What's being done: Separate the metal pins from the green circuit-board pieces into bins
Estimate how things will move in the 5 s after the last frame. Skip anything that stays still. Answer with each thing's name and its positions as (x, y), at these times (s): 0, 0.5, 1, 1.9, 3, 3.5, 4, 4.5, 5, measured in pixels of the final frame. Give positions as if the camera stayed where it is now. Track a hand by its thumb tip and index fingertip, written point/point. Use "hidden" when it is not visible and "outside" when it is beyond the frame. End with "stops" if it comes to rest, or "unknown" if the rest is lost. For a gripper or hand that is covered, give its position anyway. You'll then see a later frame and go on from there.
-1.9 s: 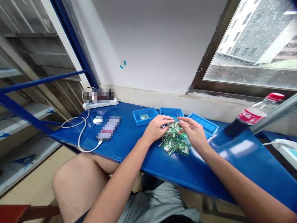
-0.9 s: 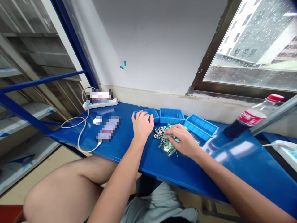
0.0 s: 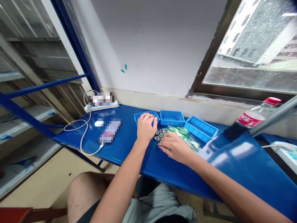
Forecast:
left hand: (156, 119)/(158, 120) (160, 120)/(162, 122) (162, 121)/(164, 124) (170, 124)/(173, 125) (170, 129)/(176, 124) (176, 129)/(176, 130) (171, 130)/(175, 129) (175, 127)/(176, 130) (173, 129)/(176, 127)
right hand: (160, 147)/(158, 148) (161, 150)/(158, 149) (162, 149)/(157, 150) (173, 135)/(167, 134) (174, 130)/(177, 127) (177, 131)/(174, 128) (175, 129)/(175, 129) (177, 129)/(176, 125) (175, 128)/(176, 127)

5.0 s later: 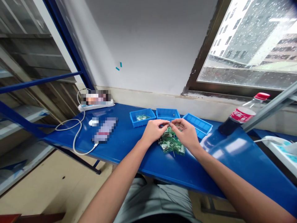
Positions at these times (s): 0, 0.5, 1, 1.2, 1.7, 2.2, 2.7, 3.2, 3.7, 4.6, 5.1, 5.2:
small green circuit board: (169, 123) (169, 122) (166, 119) (164, 119) hidden hidden hidden hidden hidden hidden hidden hidden
left hand: (169, 125)/(171, 124) (169, 125)/(170, 120) (166, 122)/(167, 116) (165, 121)/(165, 115) (150, 114)/(150, 110) (164, 117)/(167, 114) (160, 119)/(163, 118) (162, 121)/(164, 120) (162, 121)/(165, 121) (168, 126)/(172, 124) (170, 126)/(173, 122) (171, 126)/(172, 123)
right hand: (170, 124)/(172, 123) (170, 125)/(173, 123) (170, 125)/(170, 122) (171, 124)/(171, 122) (171, 126)/(170, 124) (165, 135)/(161, 135) (157, 147)/(151, 145) (160, 146)/(153, 146) (160, 144)/(155, 144) (172, 128)/(169, 128) (173, 127)/(171, 124) (173, 127)/(171, 124)

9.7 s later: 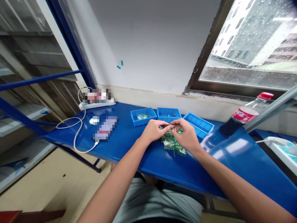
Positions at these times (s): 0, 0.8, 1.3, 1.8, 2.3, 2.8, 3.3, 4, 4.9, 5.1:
left hand: (173, 127)/(173, 128) (168, 127)/(171, 125) (172, 126)/(171, 127) (168, 127)/(172, 125) (167, 127)/(172, 122) (170, 126)/(172, 125) (168, 125)/(171, 120) (171, 131)/(173, 128) (168, 130)/(170, 129) (168, 130)/(170, 128)

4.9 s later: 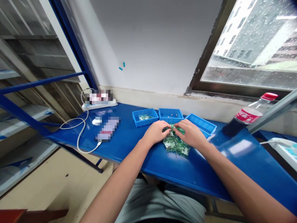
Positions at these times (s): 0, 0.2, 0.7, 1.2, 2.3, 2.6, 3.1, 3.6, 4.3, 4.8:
small green circuit board: (172, 127) (172, 127) (173, 127) (172, 125) (173, 123) (176, 120) (173, 122) (173, 123) (173, 123) (167, 118)
left hand: (170, 130)/(172, 129) (170, 130)/(172, 129) (172, 130)/(174, 125) (173, 128)/(173, 116) (174, 127)/(172, 113) (175, 128)/(173, 121) (173, 126)/(173, 121) (175, 127)/(174, 122) (176, 130)/(175, 121) (165, 120)/(168, 116)
right hand: (174, 129)/(173, 127) (174, 132)/(173, 130) (179, 126)/(176, 127) (174, 128)/(175, 123) (175, 126)/(175, 124) (177, 123)/(179, 122) (175, 125)/(176, 121) (176, 124)/(176, 123) stops

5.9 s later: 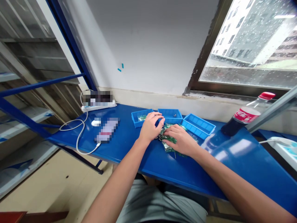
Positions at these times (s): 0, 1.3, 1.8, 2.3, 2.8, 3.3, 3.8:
small green circuit board: hidden hidden hidden (172, 127) (171, 124) (171, 123) (177, 120)
left hand: (164, 119)/(165, 118) (166, 122)/(169, 125) (167, 123)/(169, 126) (175, 134)/(176, 121) (171, 126)/(170, 116) (171, 125)/(171, 118) (173, 131)/(178, 122)
right hand: (164, 142)/(163, 137) (162, 145)/(160, 142) (165, 139)/(162, 142) (175, 124)/(175, 123) (175, 124)/(176, 120) (173, 126)/(174, 121) (176, 122)/(180, 114)

